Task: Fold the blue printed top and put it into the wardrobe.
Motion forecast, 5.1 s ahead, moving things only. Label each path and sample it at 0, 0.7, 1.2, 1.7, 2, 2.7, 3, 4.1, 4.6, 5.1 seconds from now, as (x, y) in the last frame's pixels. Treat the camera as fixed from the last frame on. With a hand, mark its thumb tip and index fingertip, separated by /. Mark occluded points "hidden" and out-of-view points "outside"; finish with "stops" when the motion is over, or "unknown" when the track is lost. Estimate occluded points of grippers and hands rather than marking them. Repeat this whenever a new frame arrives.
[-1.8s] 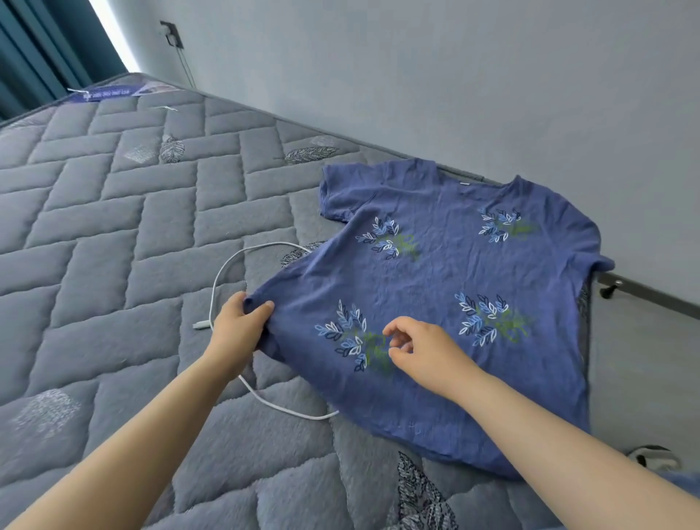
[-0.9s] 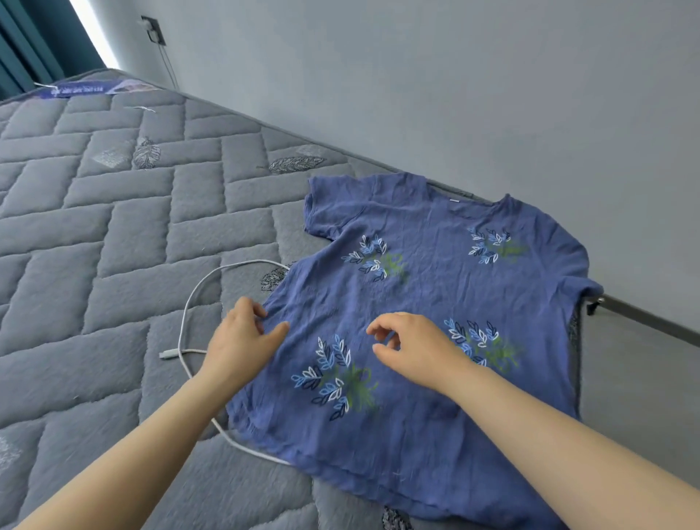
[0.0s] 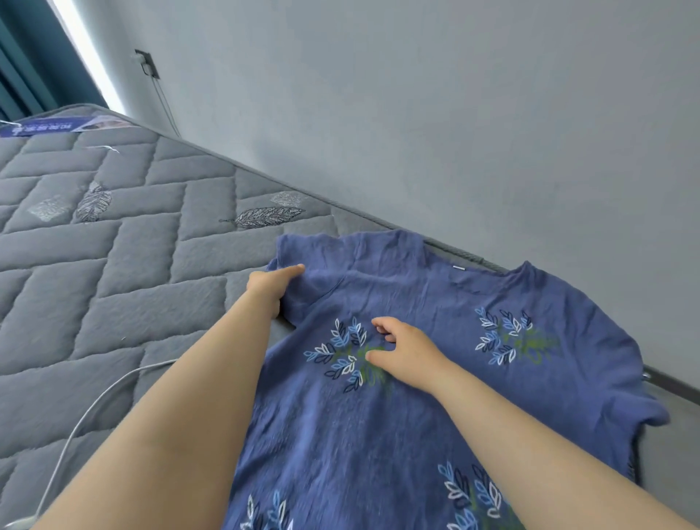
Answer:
blue printed top: (410, 410) (424, 404) (426, 405) (458, 413) (482, 411) (532, 415) (525, 417) (515, 415) (468, 406) (469, 411)
left hand: (307, 264)/(285, 276) (335, 333)/(335, 304) (342, 320)/(336, 317) (494, 331)/(479, 325) (599, 330)/(595, 320) (639, 314)/(628, 308) (622, 341)/(608, 310) (618, 307)/(606, 305) (516, 279)/(500, 282) (513, 324)/(519, 327)
right hand: (365, 350)/(371, 315) (422, 311)/(424, 307) (410, 300)/(421, 316) (606, 362)/(600, 360) (660, 399)/(661, 410) (673, 400)/(694, 400) (673, 394)/(681, 391) (663, 420)/(680, 455) (615, 445)/(601, 407) (599, 441)/(595, 440)

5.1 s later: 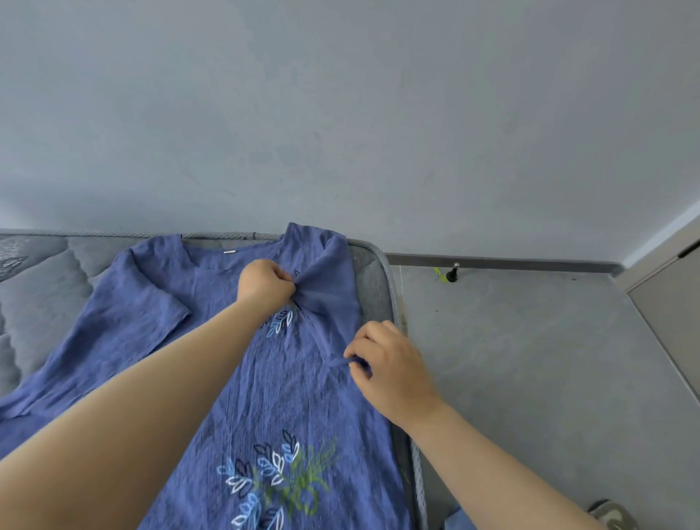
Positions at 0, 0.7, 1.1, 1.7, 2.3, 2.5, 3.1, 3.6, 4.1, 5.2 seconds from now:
blue printed top: (252, 393) (227, 393) (228, 394) (251, 373) (236, 383) (237, 387) (127, 518) outside outside outside
left hand: (280, 289)/(286, 289) (259, 296)/(246, 302) (257, 311)/(247, 298) (253, 301)/(248, 301) (164, 284)/(151, 236) (170, 285)/(119, 257) (9, 296)/outside outside outside outside
right hand: (357, 361)/(352, 363) (317, 333)/(326, 330) (312, 328)/(318, 332) (317, 252)/(331, 234) (329, 256)/(323, 247) (328, 260)/(320, 248) (337, 310)/(327, 307) outside outside outside

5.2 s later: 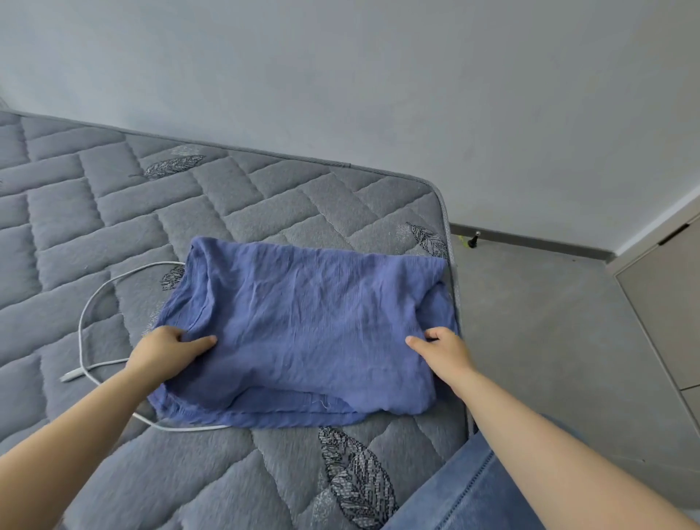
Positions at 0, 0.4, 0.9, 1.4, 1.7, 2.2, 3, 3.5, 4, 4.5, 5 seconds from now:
blue printed top: (306, 328) (318, 335) (337, 341) (348, 341) (336, 337) (235, 333) (237, 318) (231, 313) (238, 332) (243, 311) (415, 198)
left hand: (212, 337)/(179, 354) (313, 287)/(305, 278) (418, 276)/(415, 261) (422, 265)/(420, 258) (416, 249)/(414, 243) (250, 227)/(259, 216) (179, 243)/(188, 236) (194, 261)/(181, 261) (208, 271)/(190, 282) (200, 243)/(200, 254) (388, 86)/(391, 103)
right hand: (407, 338)/(417, 336) (411, 297)/(413, 305) (429, 315)/(449, 311) (415, 351)/(447, 338) (422, 363)/(439, 369) (293, 346)/(309, 347) (191, 351)/(187, 339) (145, 354)/(146, 344) (286, 302)/(318, 287) (309, 261)/(306, 274) (504, 158)/(495, 161)

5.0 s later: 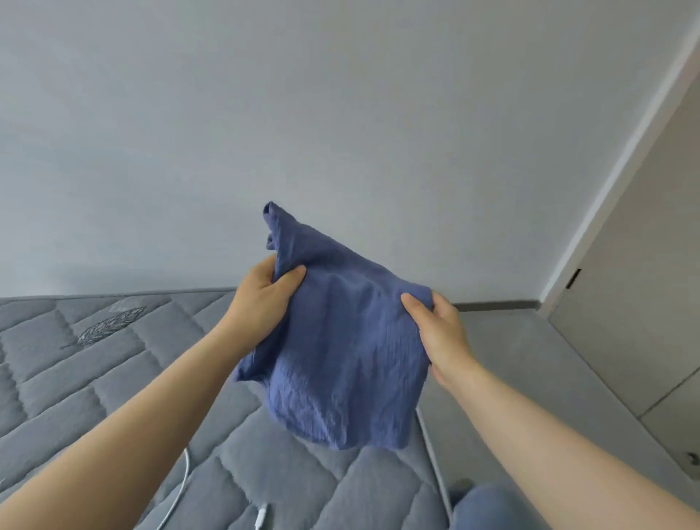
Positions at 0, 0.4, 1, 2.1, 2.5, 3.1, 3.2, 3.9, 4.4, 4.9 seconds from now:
blue printed top: (341, 344) (546, 284) outside hidden hidden hidden hidden hidden hidden hidden
left hand: (298, 265)/(304, 274) (533, 202)/(537, 210) outside unknown
right hand: (403, 295)/(398, 297) (634, 228)/(632, 234) outside unknown

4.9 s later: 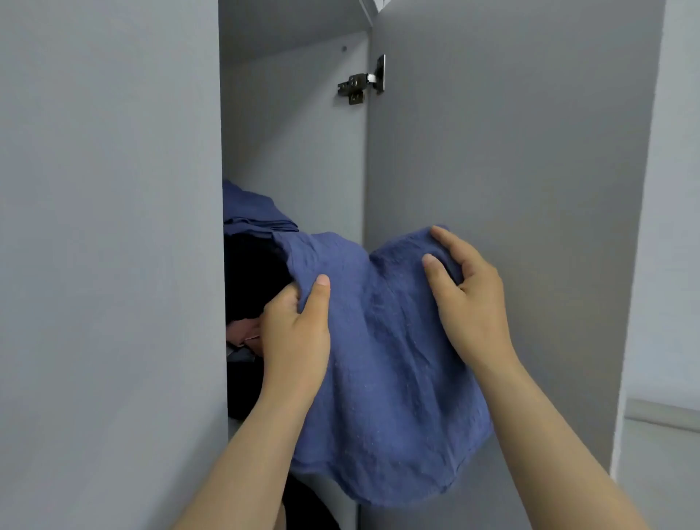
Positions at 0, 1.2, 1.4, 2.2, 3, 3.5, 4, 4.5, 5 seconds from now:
blue printed top: (383, 366) (260, 190) (242, 225) (248, 225) (258, 218) stops
white wardrobe door: (520, 262) (520, 262) (520, 262) (520, 262) (520, 262) (520, 262) (520, 262) (520, 262) (479, 343)
left hand: (321, 274)/(337, 291) (181, 126)/(178, 131) (175, 195)/(155, 192) (239, 200)/(214, 189) (296, 218)/(283, 194) (363, 304)/(353, 268) (443, 358)/(440, 321) (463, 449)/(470, 407) (431, 480)/(442, 433)
right hand: (425, 257)/(431, 224) (265, 135)/(278, 103) (231, 189)/(235, 165) (248, 212)/(245, 205) (330, 223)/(324, 210) (424, 281)/(418, 265) (512, 371)/(505, 347) (600, 448)/(605, 407) (577, 430)/(596, 397)

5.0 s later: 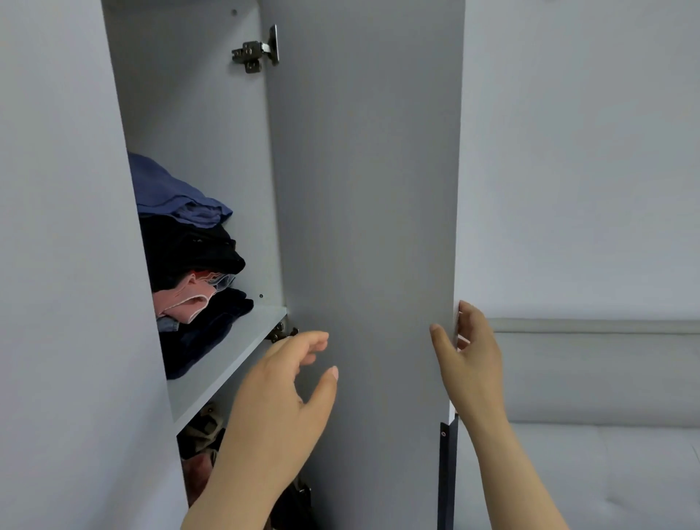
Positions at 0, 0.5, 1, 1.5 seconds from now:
white wardrobe door: (370, 279) (307, 298) (276, 302) (273, 304)
left hand: (335, 369)/(340, 336) (203, 435)/(203, 376) (85, 514)/(97, 414) (82, 504)/(91, 416)
right hand: (434, 327)/(446, 303) (284, 368)/(302, 348) (220, 386)/(218, 354) (187, 409)/(171, 353)

